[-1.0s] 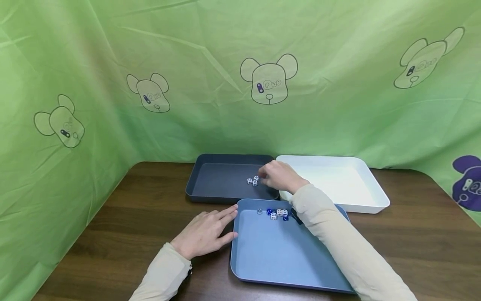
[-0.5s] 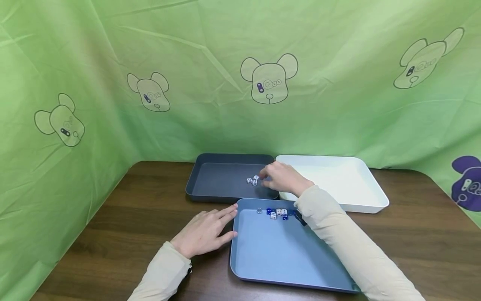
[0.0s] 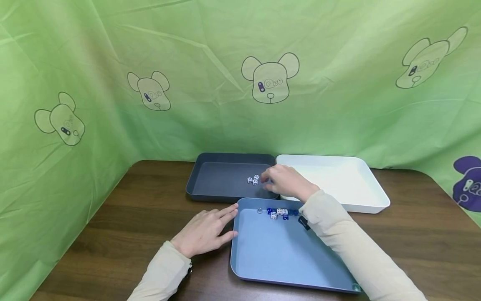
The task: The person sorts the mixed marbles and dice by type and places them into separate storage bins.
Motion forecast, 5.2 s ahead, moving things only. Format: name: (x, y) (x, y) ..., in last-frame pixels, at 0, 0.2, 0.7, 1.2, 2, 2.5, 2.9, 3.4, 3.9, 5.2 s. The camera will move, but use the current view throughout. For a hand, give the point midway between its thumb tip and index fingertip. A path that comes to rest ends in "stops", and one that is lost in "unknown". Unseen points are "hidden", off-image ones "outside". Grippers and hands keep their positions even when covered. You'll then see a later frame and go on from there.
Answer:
right hand: (275, 185) (275, 187) (274, 193) (277, 199) (280, 202) (282, 207) (282, 212) (282, 212) (282, 215) (284, 209)

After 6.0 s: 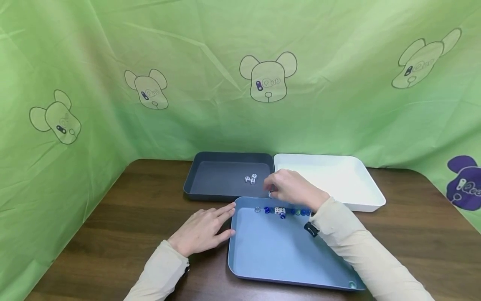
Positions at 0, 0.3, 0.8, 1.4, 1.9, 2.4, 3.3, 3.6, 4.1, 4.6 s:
white die: (270, 195) (269, 190) (268, 183) (263, 179) (261, 181) stops
right hand: (281, 194) (280, 189) (279, 182) (274, 178) (273, 179) (273, 179) (274, 176) (277, 176) (278, 178) (279, 182)

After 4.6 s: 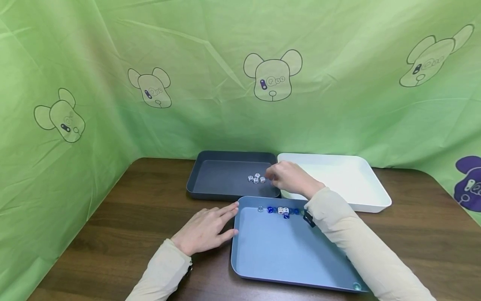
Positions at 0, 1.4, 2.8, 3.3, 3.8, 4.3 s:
right hand: (283, 182) (282, 195) (280, 203) (281, 207) (280, 210) (279, 213)

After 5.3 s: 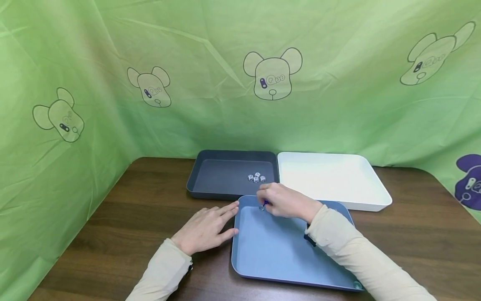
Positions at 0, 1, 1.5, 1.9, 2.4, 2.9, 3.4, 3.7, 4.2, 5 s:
blue die: (266, 203) (268, 194) (266, 184) (265, 181) (264, 180) (262, 181) stops
right hand: (277, 205) (279, 196) (275, 187) (276, 181) (276, 179) (274, 179) (270, 176) (270, 175) (274, 175) (276, 180)

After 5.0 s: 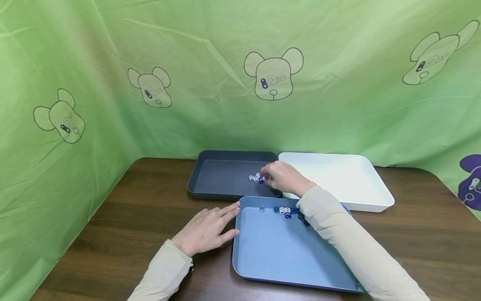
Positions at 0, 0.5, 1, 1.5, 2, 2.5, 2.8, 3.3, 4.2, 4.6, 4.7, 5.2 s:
blue die: (288, 216) (288, 216) (288, 216) (288, 216) (288, 216) (288, 216) (288, 216) (288, 216) (287, 217) (284, 218) (280, 208) (261, 185)
right hand: (277, 180) (279, 183) (281, 186) (284, 193) (288, 199) (291, 201) (292, 203) (294, 209) (297, 219) (295, 218) (291, 211) (274, 186)

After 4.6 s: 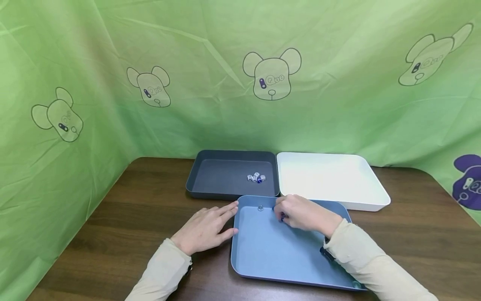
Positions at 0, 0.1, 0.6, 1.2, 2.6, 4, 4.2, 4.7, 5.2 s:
blue die: (283, 217) (279, 207) (259, 185) hidden (256, 186) stops
right hand: (293, 217) (290, 210) (272, 185) (269, 184) (283, 194) (290, 210) stops

